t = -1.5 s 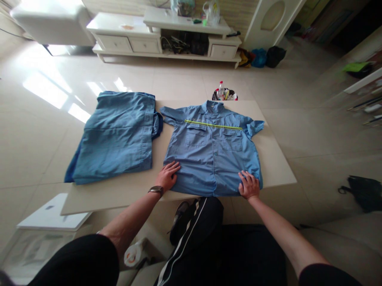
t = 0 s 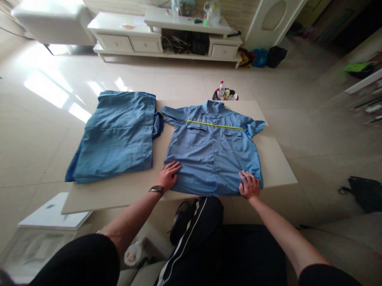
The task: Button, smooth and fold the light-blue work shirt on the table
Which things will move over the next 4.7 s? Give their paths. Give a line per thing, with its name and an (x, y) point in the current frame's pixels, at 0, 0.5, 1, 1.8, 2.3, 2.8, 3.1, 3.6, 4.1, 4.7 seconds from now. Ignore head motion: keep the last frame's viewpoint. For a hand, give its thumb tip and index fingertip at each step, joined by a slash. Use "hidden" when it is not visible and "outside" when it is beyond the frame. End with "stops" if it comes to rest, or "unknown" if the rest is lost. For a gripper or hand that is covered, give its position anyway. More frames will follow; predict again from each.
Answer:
left hand: (175, 174)/(182, 166) (175, 174)/(182, 167) (175, 174)/(182, 167) (175, 174)/(182, 167) (175, 174)/(182, 166) (175, 174)/(182, 166) (175, 174)/(182, 165) (175, 174)/(182, 165) (194, 186)/(194, 176) (215, 198)/(216, 210)
right hand: (240, 183)/(239, 172) (240, 183)/(239, 173) (241, 184)/(239, 172) (241, 183)/(239, 172) (241, 184)/(239, 172) (240, 183)/(239, 173) (241, 182)/(239, 173) (241, 181)/(237, 172) (231, 182)/(229, 176) (217, 192)/(217, 189)

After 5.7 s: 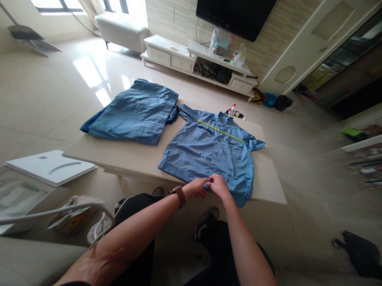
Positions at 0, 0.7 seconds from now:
left hand: (209, 180)/(209, 187) (211, 167)/(208, 176)
right hand: (208, 183)/(208, 183) (212, 167)/(213, 173)

